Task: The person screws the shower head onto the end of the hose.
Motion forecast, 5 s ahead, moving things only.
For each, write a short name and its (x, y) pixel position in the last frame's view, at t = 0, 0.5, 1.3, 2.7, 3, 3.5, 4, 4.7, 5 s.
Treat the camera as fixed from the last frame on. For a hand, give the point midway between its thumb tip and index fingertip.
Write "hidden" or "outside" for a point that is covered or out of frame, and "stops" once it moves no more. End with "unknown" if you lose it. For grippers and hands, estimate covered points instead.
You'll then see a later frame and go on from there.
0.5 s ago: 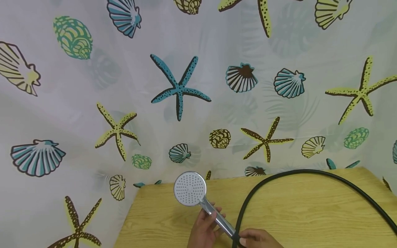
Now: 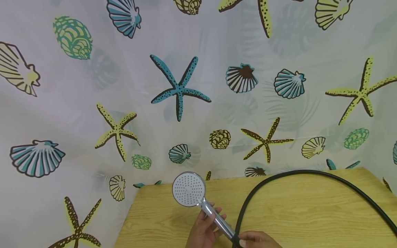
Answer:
right hand: (223, 230) (222, 229) (224, 230) (232, 239) (232, 237) (232, 235) stops

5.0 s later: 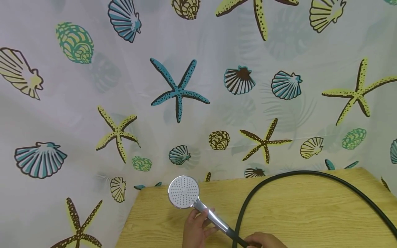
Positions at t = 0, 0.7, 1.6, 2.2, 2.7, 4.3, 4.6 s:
chrome shower head: (195, 202) (196, 204) (196, 207) (197, 209) (197, 210) (199, 214) (199, 214)
left hand: (196, 198) (195, 199) (195, 202) (195, 203) (195, 205) (200, 213) (199, 213)
right hand: (229, 235) (227, 237) (226, 238) (226, 239) (227, 240) (223, 245) (223, 246)

